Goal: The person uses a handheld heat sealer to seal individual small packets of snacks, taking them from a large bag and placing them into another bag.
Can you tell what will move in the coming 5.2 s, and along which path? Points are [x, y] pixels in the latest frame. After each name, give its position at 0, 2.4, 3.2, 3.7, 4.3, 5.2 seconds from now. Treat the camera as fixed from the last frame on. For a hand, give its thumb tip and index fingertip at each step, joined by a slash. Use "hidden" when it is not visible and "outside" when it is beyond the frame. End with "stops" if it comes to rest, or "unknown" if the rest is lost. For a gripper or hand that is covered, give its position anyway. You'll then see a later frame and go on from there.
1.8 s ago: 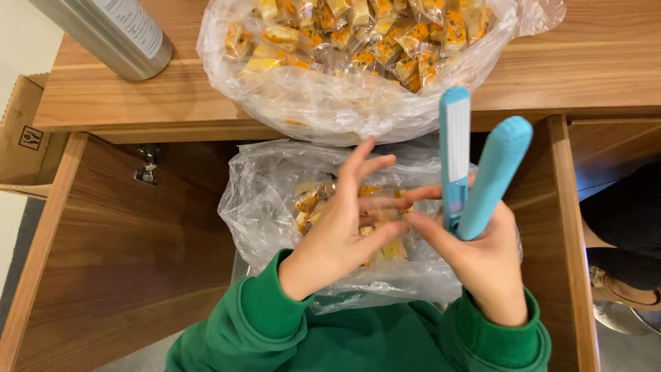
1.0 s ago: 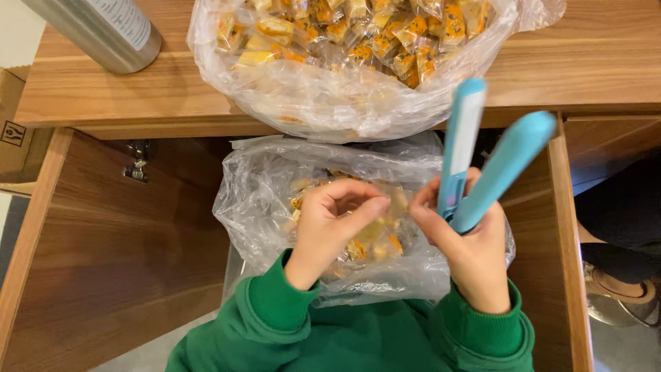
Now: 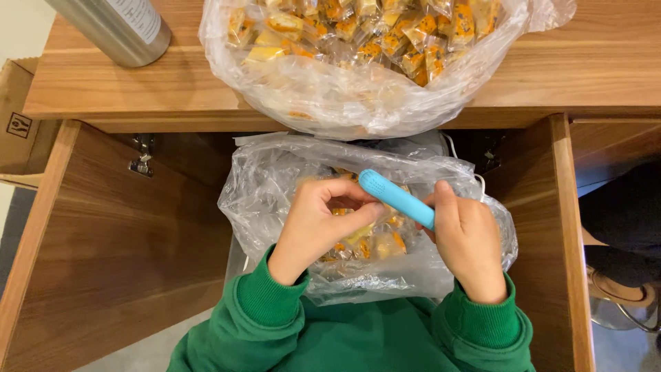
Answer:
light blue heat sealer: [407, 205] [425, 201] [428, 205] [434, 209] [459, 195] [508, 187]
small clear snack packet: hidden hidden hidden hidden [391, 15] [398, 228]
left hand: [378, 212]/[378, 205] [273, 240]/[262, 239] [396, 33]/[401, 21] [449, 20]/[417, 15] [402, 30]/outside [407, 220]/[408, 218]
right hand: [445, 185]/[419, 231] [471, 187]/[443, 213] [471, 195]/[445, 215] [477, 200]/[449, 224] [494, 202]/[470, 204] [428, 221]/[452, 195]

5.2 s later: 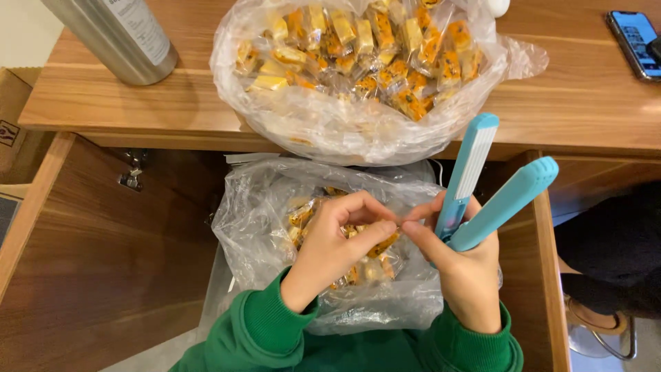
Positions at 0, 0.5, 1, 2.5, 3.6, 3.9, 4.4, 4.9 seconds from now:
light blue heat sealer: [480, 202] [455, 203] [406, 217] [447, 217] [437, 218] [451, 202] [461, 191] [467, 183]
small clear snack packet: [382, 240] [368, 226] [364, 230] [398, 197] hidden hidden hidden hidden
small clear snack packet: hidden hidden hidden [407, 89] [336, 201] [376, 219] [374, 229] [367, 226]
left hand: [390, 230]/[392, 228] [375, 212]/[379, 208] [371, 217]/[373, 213] [413, 115]/[400, 85] [340, 208]/[345, 184] [378, 232]/[386, 202] [374, 222]/[381, 211] [370, 209]/[373, 207]
right hand: [410, 232]/[432, 208] [457, 228]/[422, 207] [441, 201]/[413, 241] [488, 208]/[453, 228] [480, 209]/[424, 231] [394, 234]/[414, 179] [394, 221]/[422, 172] [397, 218]/[425, 181]

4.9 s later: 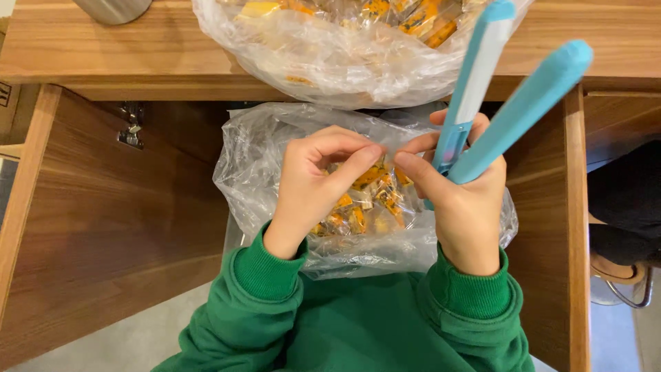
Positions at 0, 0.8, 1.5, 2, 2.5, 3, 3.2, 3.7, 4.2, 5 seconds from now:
light blue heat sealer: [487, 119] [413, 166] [427, 166] [439, 168] [466, 162] [468, 166] [467, 165] [467, 165] [456, 164] [460, 164]
small clear snack packet: [370, 174] [364, 186] [404, 158] stops
small clear snack packet: hidden hidden [335, 203] [340, 203] [324, 193] [330, 199] [336, 199] [330, 206] hidden hidden
left hand: [374, 156]/[377, 154] [369, 172]/[369, 169] [316, 159]/[335, 152] [341, 209]/[332, 201] [340, 207]/[328, 139] [347, 216]/[342, 149] [346, 209]/[348, 163] [314, 168]/[343, 167] [338, 192]/[330, 173] outside
right hand: [404, 164]/[438, 121] [463, 148]/[418, 192] [470, 148]/[435, 190] [484, 148]/[444, 193] [516, 142]/[465, 193] [518, 148]/[466, 196] [519, 148]/[466, 196] [516, 146]/[467, 194] [503, 146]/[458, 196] [514, 159]/[467, 173]

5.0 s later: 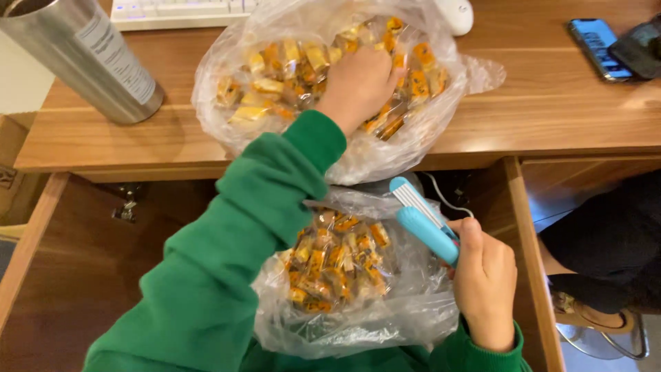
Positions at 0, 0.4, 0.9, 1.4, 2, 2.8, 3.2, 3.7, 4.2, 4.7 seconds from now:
light blue heat sealer: [431, 229] [459, 222] [464, 216] [469, 214] [400, 234] [413, 231] [442, 236] [451, 225] [461, 213] [467, 213]
small clear snack packet: [397, 62] [398, 75] [384, 248] [376, 248] [355, 249] [393, 220] stops
small clear snack packet: hidden hidden hidden hidden hidden hidden hidden [398, 57] [343, 191] [354, 212]
left hand: [398, 70]/[375, 79] [408, 93]/[398, 46] [392, 280]/[387, 227] [369, 236]/[373, 234] [361, 240]/[357, 232] [345, 211]/[348, 198] [423, 89]/[392, 98] [399, 79]/[394, 44] [351, 213]/[353, 168] [344, 209]/[349, 188]
right hand: [472, 225]/[439, 236] [508, 221]/[444, 235] [403, 243]/[419, 198] [400, 245]/[421, 207] [434, 219]/[406, 259] [449, 219]/[426, 255] [482, 227]/[451, 252] [494, 221]/[463, 237] [507, 207]/[477, 226] [517, 209]/[484, 230]

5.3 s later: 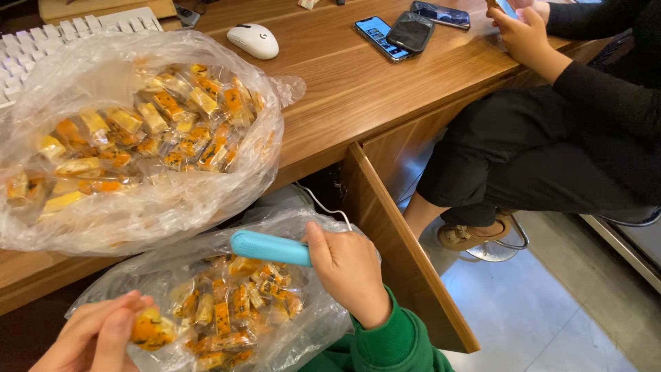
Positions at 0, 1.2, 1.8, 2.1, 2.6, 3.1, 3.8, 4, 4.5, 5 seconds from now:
light blue heat sealer: [281, 251] [281, 240] [244, 283] [249, 280] [246, 281] [245, 282] [268, 265] [273, 266] [276, 266] [264, 272]
small clear snack packet: [153, 329] [229, 318] [219, 335] [216, 326] [216, 327] [218, 323] [225, 285] stops
small clear snack packet: hidden hidden hidden hidden hidden hidden hidden hidden [172, 88] outside
left hand: [121, 316]/[129, 304] [214, 307]/[222, 295] [210, 309]/[210, 306] [211, 313]/[209, 301] [209, 306]/[208, 301] [208, 302]/[209, 301] [67, 243]/[89, 230] [104, 168]/[102, 77] [193, 107]/[181, 117] outside/[23, 226]
right hand: [311, 228]/[307, 255] [246, 288]/[244, 244] [262, 246]/[268, 299] [265, 244]/[268, 304] [263, 246]/[268, 304] [263, 247]/[268, 304] [289, 235]/[286, 289] [293, 238]/[290, 291] [297, 238]/[293, 291] [286, 242]/[283, 298]

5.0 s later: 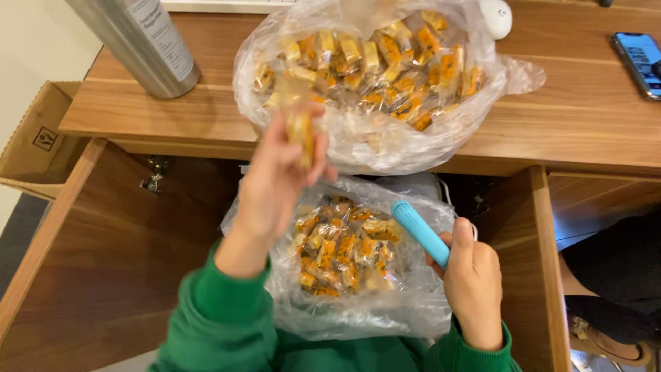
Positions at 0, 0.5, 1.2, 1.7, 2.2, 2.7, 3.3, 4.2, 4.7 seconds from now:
light blue heat sealer: [426, 237] [415, 234] [481, 206] [440, 214] [405, 221] [422, 228] [432, 225] [416, 233] [409, 235]
small clear snack packet: [299, 134] [342, 195] [388, 237] [362, 224] [366, 236] [378, 225] stops
small clear snack packet: hidden hidden hidden hidden hidden hidden [398, 84] [331, 206] [323, 202]
left hand: [297, 148]/[320, 106] [335, 187]/[350, 176] [386, 229]/[392, 222] [365, 212]/[367, 207] [382, 221]/[379, 220] [386, 101]/[384, 99] [392, 95]/[390, 85] [324, 195]/[344, 188] [321, 192]/[331, 175]
right hand: [465, 223]/[429, 268] [459, 225]/[419, 248] [415, 227]/[444, 188] [469, 223]/[415, 204] [438, 210]/[410, 251] [456, 217]/[427, 251] [471, 216]/[434, 253] [451, 223]/[418, 258] [443, 223]/[413, 260]

